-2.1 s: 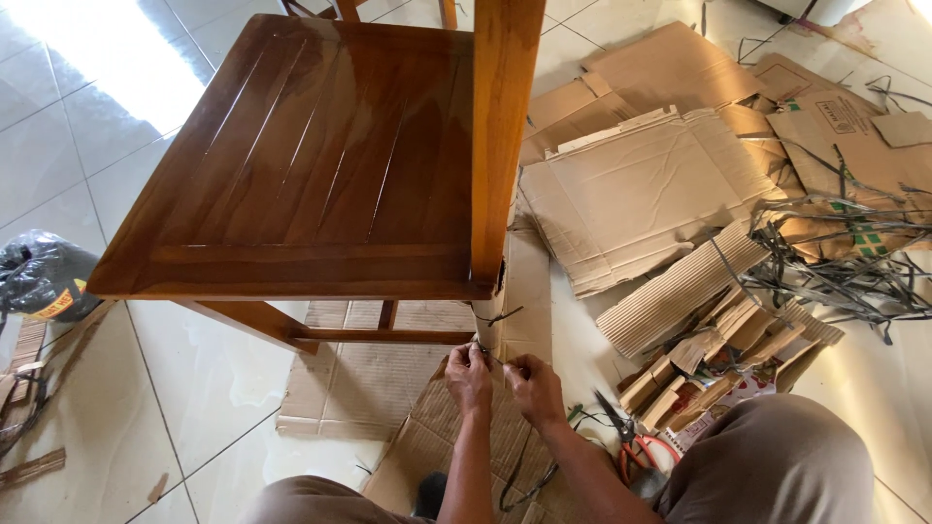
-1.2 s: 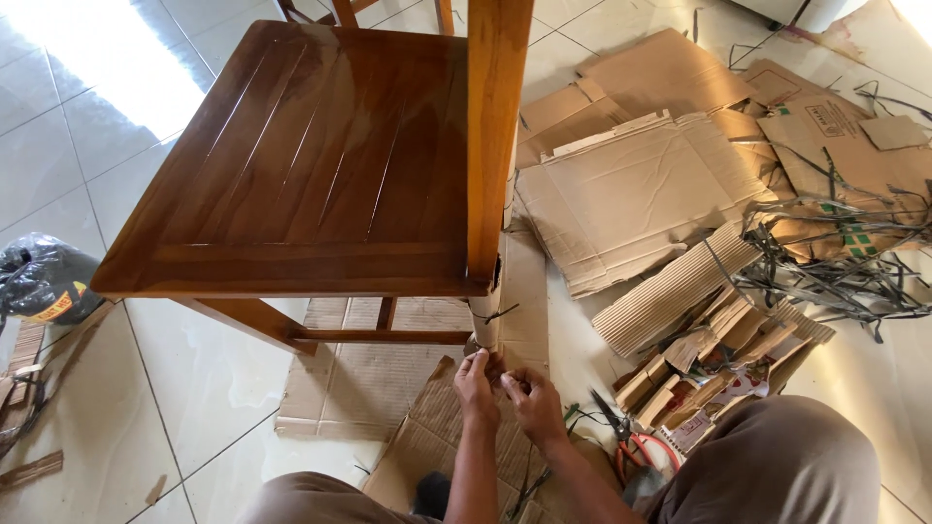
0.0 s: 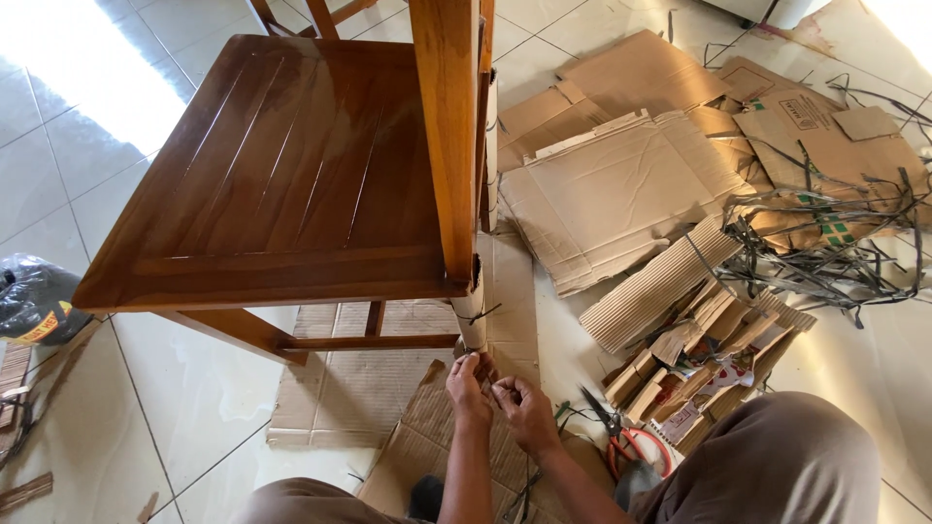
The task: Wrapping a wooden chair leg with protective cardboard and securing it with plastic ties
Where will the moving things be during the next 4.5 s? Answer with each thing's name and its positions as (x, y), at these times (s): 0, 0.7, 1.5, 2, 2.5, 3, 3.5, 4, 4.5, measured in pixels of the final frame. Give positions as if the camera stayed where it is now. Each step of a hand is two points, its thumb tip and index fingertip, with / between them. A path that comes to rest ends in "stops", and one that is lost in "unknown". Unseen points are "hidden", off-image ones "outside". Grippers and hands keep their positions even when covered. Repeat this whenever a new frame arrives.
red-handled scissors: (619, 434) (619, 434) (612, 432) (587, 414) (584, 396) (510, 412) (501, 395) (502, 401) (564, 411)
black plastic tie string: (491, 383) (514, 419) (502, 442) (495, 445) (496, 444) (478, 433) (459, 385) (457, 382) (468, 392)
left hand: (471, 358)/(476, 357) (480, 369)/(483, 368) (463, 367)/(469, 367) (466, 366)/(472, 366) (467, 362)/(474, 364) (460, 365)/(465, 366) (459, 368)/(466, 370) (453, 369)/(459, 369) (471, 385)/(471, 379)
right hand: (499, 391)/(497, 391) (557, 402)/(561, 414) (615, 440)/(632, 423) (583, 421)/(595, 409) (593, 387)/(575, 388) (508, 420)/(502, 409) (498, 400)/(492, 391) (501, 409)/(498, 404) (558, 419)/(575, 405)

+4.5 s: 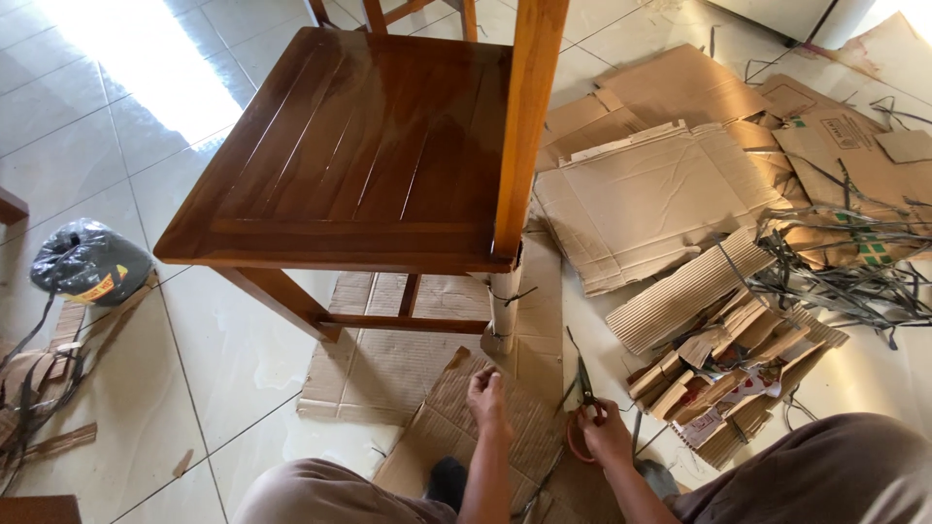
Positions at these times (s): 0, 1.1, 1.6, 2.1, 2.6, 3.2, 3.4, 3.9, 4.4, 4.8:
black plastic tie string: (491, 381) (535, 418) (513, 428) (492, 350) (499, 354) (503, 347) (499, 349) (536, 401) (541, 392) (557, 375)
left hand: (494, 375)/(495, 369) (520, 386)/(520, 382) (493, 363)/(488, 355) (499, 356)/(497, 351) (522, 333)/(508, 351) (513, 329)/(499, 337) (515, 333)/(496, 337) (506, 371)/(520, 378) (513, 362)/(506, 362) (519, 330)/(501, 343)
right hand: (580, 415)/(597, 403) (603, 415)/(596, 437) (601, 440)/(619, 424) (590, 436)/(611, 424) (585, 437)/(607, 420) (589, 434)/(605, 423) (589, 428)/(604, 411) (547, 405)/(546, 396) (567, 405)/(568, 416) (585, 403)/(581, 410)

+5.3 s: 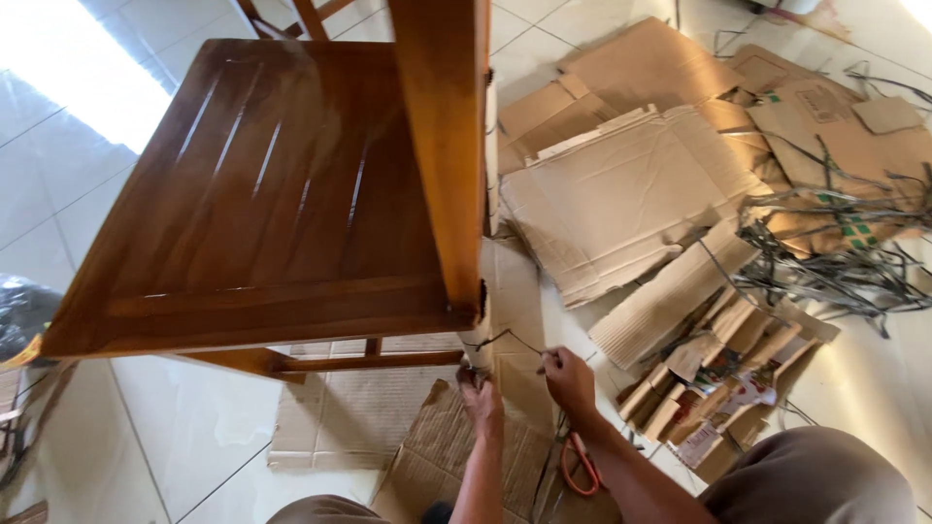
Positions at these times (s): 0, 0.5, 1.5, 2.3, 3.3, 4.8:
black plastic tie string: (524, 344) (497, 368) (496, 375) (497, 406) (503, 422) (486, 402)
left hand: (483, 378)/(469, 360) (468, 381)/(471, 367) (466, 381)/(469, 372) (485, 393)/(490, 395) (493, 411)/(498, 410) (479, 405)/(483, 398)
right hand: (547, 358)/(544, 360) (502, 359)/(503, 361) (498, 374)/(485, 361) (522, 425)/(504, 406) (516, 420)/(519, 412) (496, 408)/(489, 395)

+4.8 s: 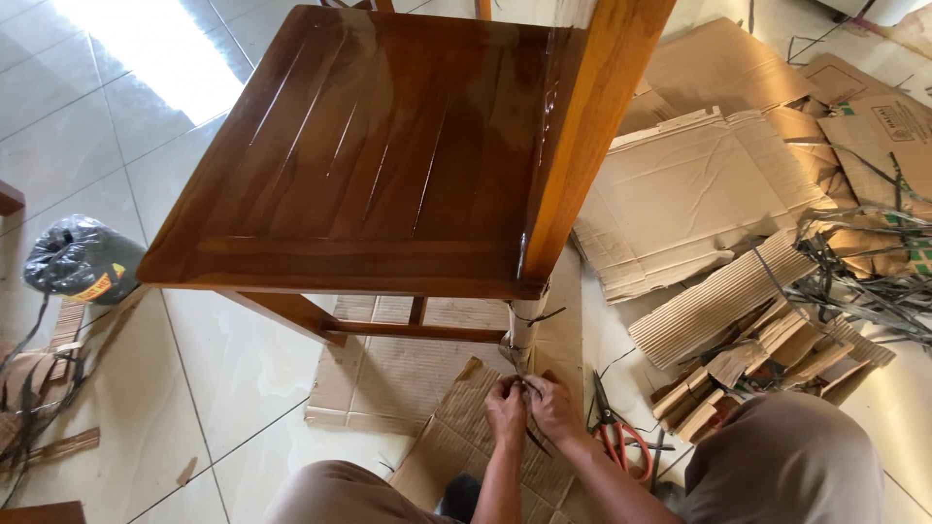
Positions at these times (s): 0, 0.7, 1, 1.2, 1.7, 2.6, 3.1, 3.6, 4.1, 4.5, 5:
black plastic tie string: (523, 383) (530, 380) (530, 378) (529, 377) (526, 374) (530, 376) (525, 364) (524, 363) (530, 379) stops
left hand: (516, 385)/(520, 378) (521, 376)/(529, 381) (525, 377)/(530, 378) (524, 378)/(530, 377) (525, 382)/(530, 379) (526, 381)/(531, 385) (505, 373)/(506, 385) (499, 371)/(497, 378) (528, 384)/(533, 383) (534, 387)/(533, 384) (536, 386)/(537, 382)
right hand: (532, 389)/(526, 376) (535, 374)/(537, 369) (536, 375)/(538, 372) (537, 371)/(534, 366) (523, 374)/(528, 368) (538, 367)/(534, 376) (552, 352)/(544, 361) (559, 349)/(549, 358) (542, 384)/(533, 367) (530, 375)/(534, 377) (530, 371)/(533, 376)

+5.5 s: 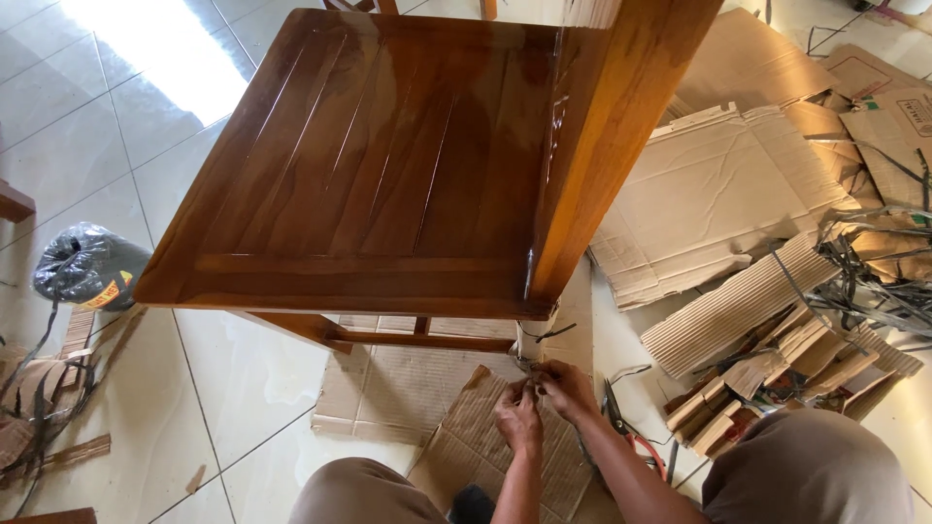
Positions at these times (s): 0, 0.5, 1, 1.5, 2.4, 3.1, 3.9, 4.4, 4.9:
black plastic tie string: (532, 380) (531, 372) (530, 374) (530, 373) (532, 373) (530, 375) (543, 368) (550, 379) (548, 395)
right hand: (541, 379)/(536, 377) (544, 376)/(536, 366) (546, 382)/(535, 367) (543, 379)/(535, 366) (541, 382)/(537, 374) (537, 384)/(537, 374) (557, 368)/(558, 370) (559, 382)/(560, 381) (555, 403)/(561, 399)

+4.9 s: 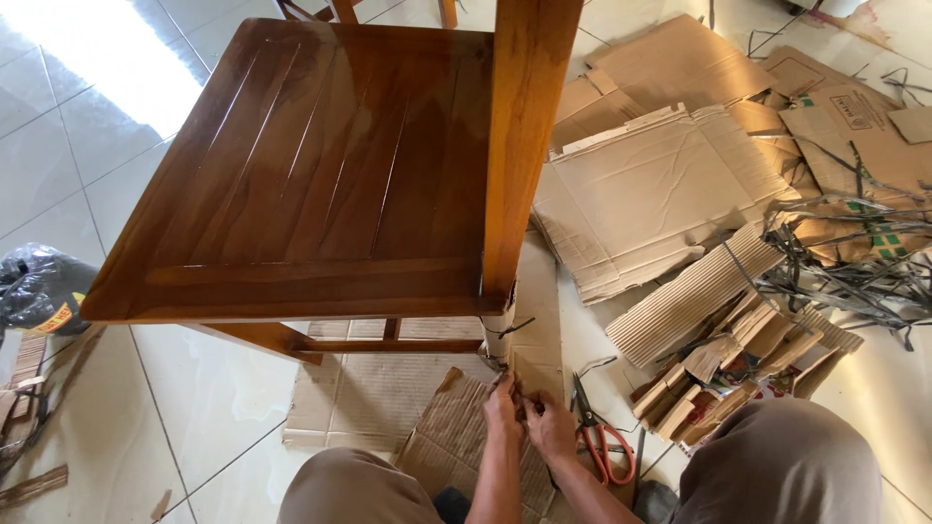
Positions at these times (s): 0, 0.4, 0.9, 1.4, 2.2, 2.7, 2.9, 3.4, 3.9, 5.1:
red-handled scissors: (593, 426) (593, 426) (593, 426) (589, 428) (593, 437) (558, 440) (552, 442) (547, 437) (549, 428) (536, 420)
black plastic tie string: (520, 394) (515, 389) (516, 394) (523, 442) (526, 462) (528, 464) (528, 464) (526, 462) stops
left hand: (507, 373)/(513, 374) (503, 369)/(508, 375) (502, 367)/(508, 371) (503, 379)/(507, 378) (501, 386)/(505, 390) (499, 386)/(503, 388) stops
right hand: (527, 402)/(533, 398) (525, 401)/(530, 395) (523, 412)/(526, 408) (579, 435)/(595, 429) (585, 429)/(609, 427) (549, 441)/(551, 428) (545, 443)/(542, 432) (543, 433)/(536, 420) (554, 430)/(542, 418) (538, 418)/(527, 414)

